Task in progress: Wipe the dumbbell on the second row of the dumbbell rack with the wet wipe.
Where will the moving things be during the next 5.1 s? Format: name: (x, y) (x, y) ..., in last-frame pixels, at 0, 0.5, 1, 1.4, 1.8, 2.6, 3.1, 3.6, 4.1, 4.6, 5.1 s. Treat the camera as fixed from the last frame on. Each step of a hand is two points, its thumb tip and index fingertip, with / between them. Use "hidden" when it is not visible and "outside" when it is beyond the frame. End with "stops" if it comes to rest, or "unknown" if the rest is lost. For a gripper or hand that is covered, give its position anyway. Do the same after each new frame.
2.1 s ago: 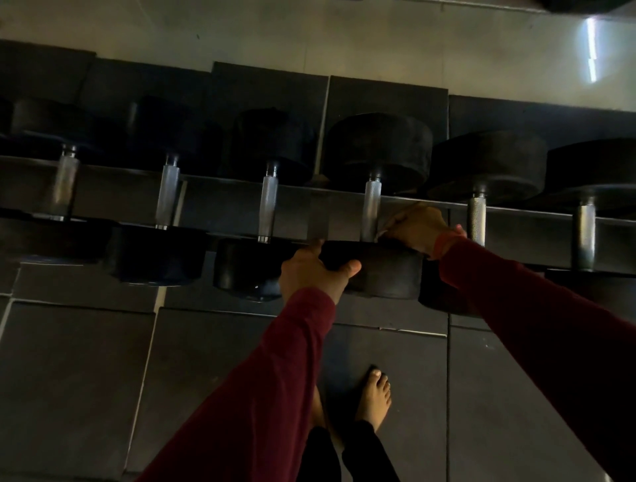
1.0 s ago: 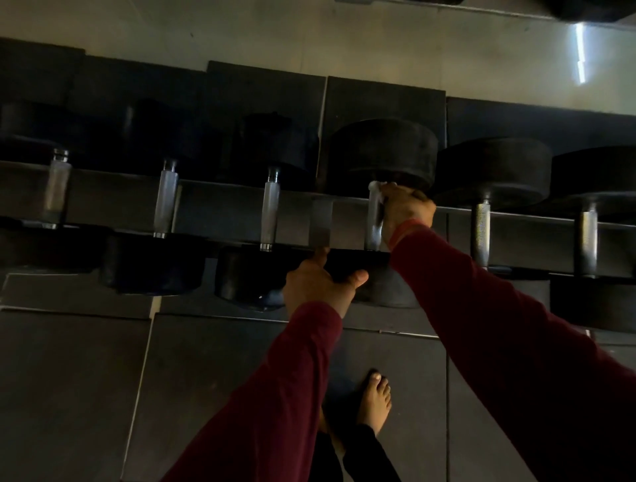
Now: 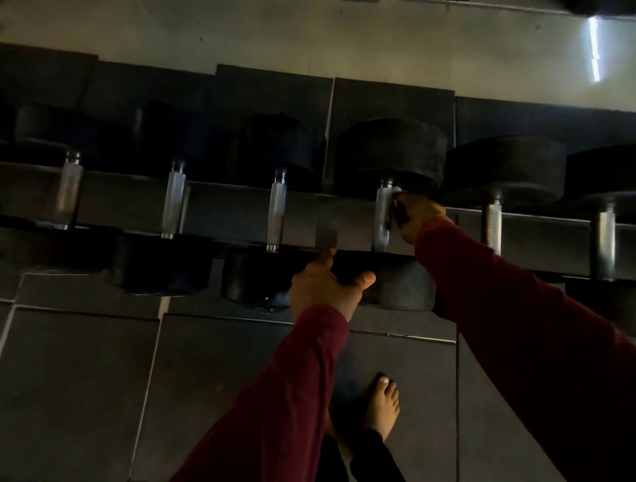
small white wet wipe: (396, 190) (390, 187) (369, 196) (380, 189) (395, 204) (380, 213) (372, 208) (373, 222) (437, 219) (502, 265) (487, 261)
left hand: (372, 271)/(333, 247) (371, 271)/(337, 250) (373, 272)/(334, 247) (374, 271)/(336, 248) (372, 271)/(332, 247) (371, 271)/(334, 248) (372, 271)/(330, 246) (372, 272)/(331, 245) (396, 273)/(383, 237) (522, 306)/(475, 265) (515, 307)/(473, 267)
right hand: (392, 194)/(398, 196) (391, 186)/(392, 187) (377, 191)/(373, 189) (388, 187)/(389, 186) (397, 209)/(398, 203) (389, 214)/(387, 206) (389, 211)/(375, 202) (387, 215)/(384, 220) (444, 217)/(433, 206) (510, 259)/(505, 254) (489, 264)/(487, 257)

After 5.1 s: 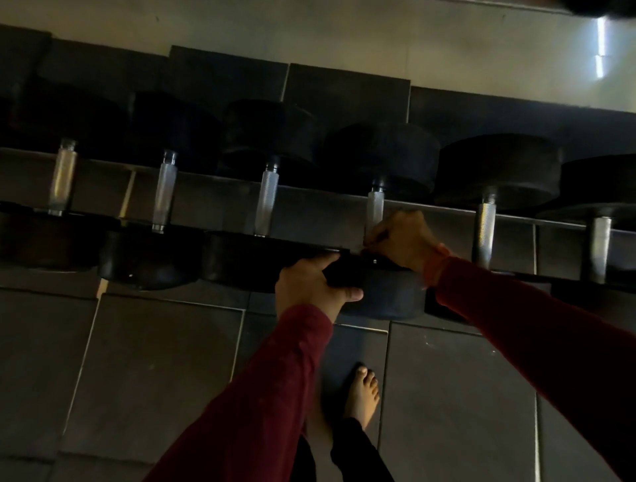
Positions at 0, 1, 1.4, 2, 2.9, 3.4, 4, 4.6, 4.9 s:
small white wet wipe: (366, 248) (367, 216) (377, 192) (389, 192) (365, 193) (378, 191) (383, 247) (366, 220) (361, 232)
right hand: (366, 251)/(368, 244) (368, 214)/(377, 213) (375, 185)/(391, 199) (399, 204)/(401, 197) (369, 182)/(376, 185) (376, 191)/(385, 204) (383, 241)/(392, 239) (374, 217)/(362, 213) (369, 228)/(360, 229)

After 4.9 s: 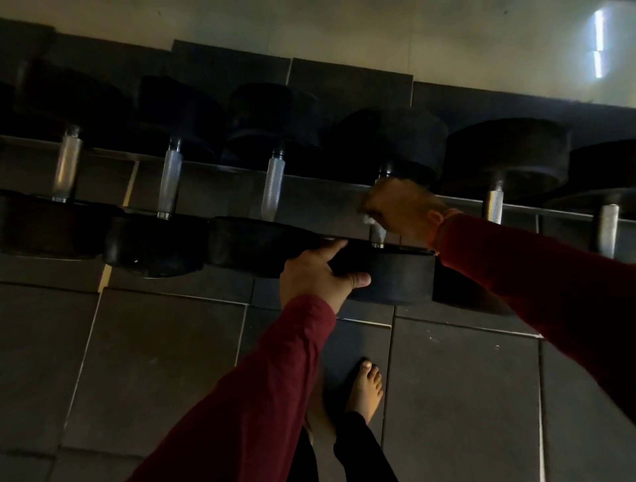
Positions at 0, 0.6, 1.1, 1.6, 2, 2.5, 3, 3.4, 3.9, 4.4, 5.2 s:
small white wet wipe: (368, 219) (409, 202) (512, 249) (494, 250) (497, 250) (499, 248) (503, 252) (500, 252) (496, 251) (493, 251) (513, 193)
left hand: (371, 274)/(344, 237) (371, 274)/(348, 237) (514, 277)/(477, 263) (516, 287)/(478, 274) (520, 291)/(481, 275) (517, 293)/(465, 259) (515, 292)/(463, 260) (513, 290)/(459, 258) (512, 290)/(459, 259) (512, 289)/(463, 260) (511, 287)/(460, 255)
right hand: (376, 215)/(367, 216) (412, 204)/(405, 194) (515, 245)/(511, 235) (503, 246)/(504, 242) (498, 248)/(493, 247) (501, 252)/(505, 248) (505, 253)/(508, 249) (484, 227)/(481, 224) (474, 238)/(475, 233) (488, 250)/(501, 243) (510, 196)/(524, 195)

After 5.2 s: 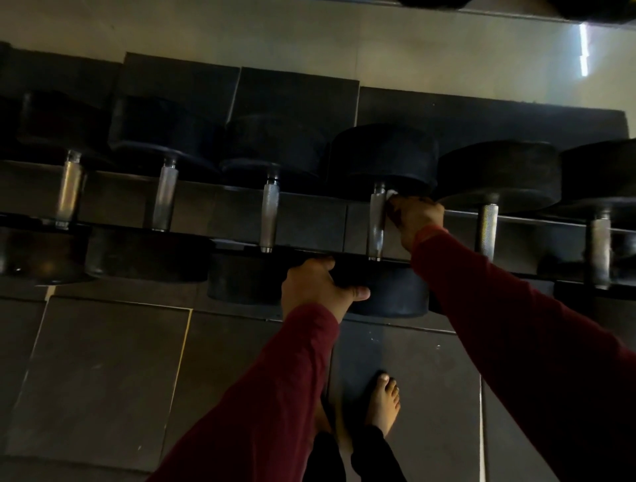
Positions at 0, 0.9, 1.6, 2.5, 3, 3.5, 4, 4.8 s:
small white wet wipe: (391, 195) (378, 193) (390, 202) (369, 245) (365, 239) (365, 237) (365, 235) (496, 252)
left hand: (368, 287)/(332, 256) (370, 290)/(340, 265) (369, 289)/(341, 266) (370, 289)/(331, 259) (370, 288)/(330, 260) (367, 288)/(329, 259) (367, 287)/(329, 258) (520, 290)/(468, 270)
right hand: (388, 198)/(400, 197) (383, 187)/(384, 193) (385, 197)/(396, 212) (369, 243)/(375, 246) (367, 238)/(373, 236) (370, 228)/(369, 229) (369, 227)/(372, 228) (498, 251)/(497, 247)

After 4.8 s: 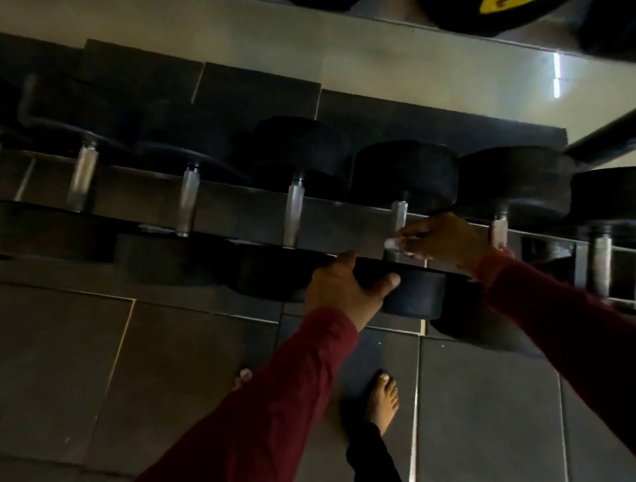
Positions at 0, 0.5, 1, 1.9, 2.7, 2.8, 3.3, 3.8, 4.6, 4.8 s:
small white wet wipe: (394, 244) hidden hidden (401, 255) (402, 210) (405, 208) (409, 207) (411, 207) (397, 207) (396, 204)
left hand: (396, 277)/(362, 259) (396, 284)/(359, 271) (402, 287)/(369, 280) (397, 284)/(367, 285) (397, 284)/(365, 278) (398, 283)/(366, 282) (400, 285)/(366, 284) (399, 285)/(366, 279) (400, 284)/(365, 278) (397, 283)/(360, 270)

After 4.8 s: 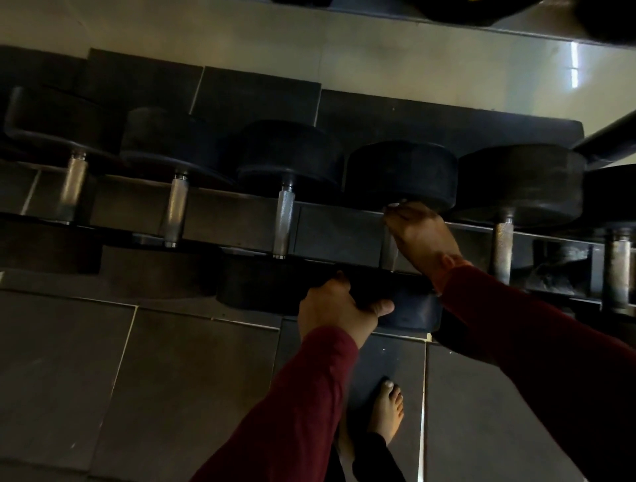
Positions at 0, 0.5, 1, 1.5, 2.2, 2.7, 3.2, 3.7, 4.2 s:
small white wet wipe: (391, 208) (388, 209) (399, 219) (410, 228) (393, 215) (424, 228) (457, 242) (493, 258) (500, 286)
left hand: (389, 294)/(351, 279) (390, 297)/(350, 281) (389, 296)/(346, 280) (388, 296)/(346, 277) (391, 297)/(348, 280) (390, 298)/(344, 274) (392, 298)/(348, 281) (480, 314)/(458, 278) (535, 336)/(481, 299)
right hand: (402, 229)/(389, 214) (402, 226)/(390, 223) (394, 227)/(387, 225) (402, 229)/(406, 223) (390, 217)/(397, 215) (392, 235)/(387, 230) (387, 247)/(377, 246) (498, 264)/(486, 254) (509, 281)/(500, 278)

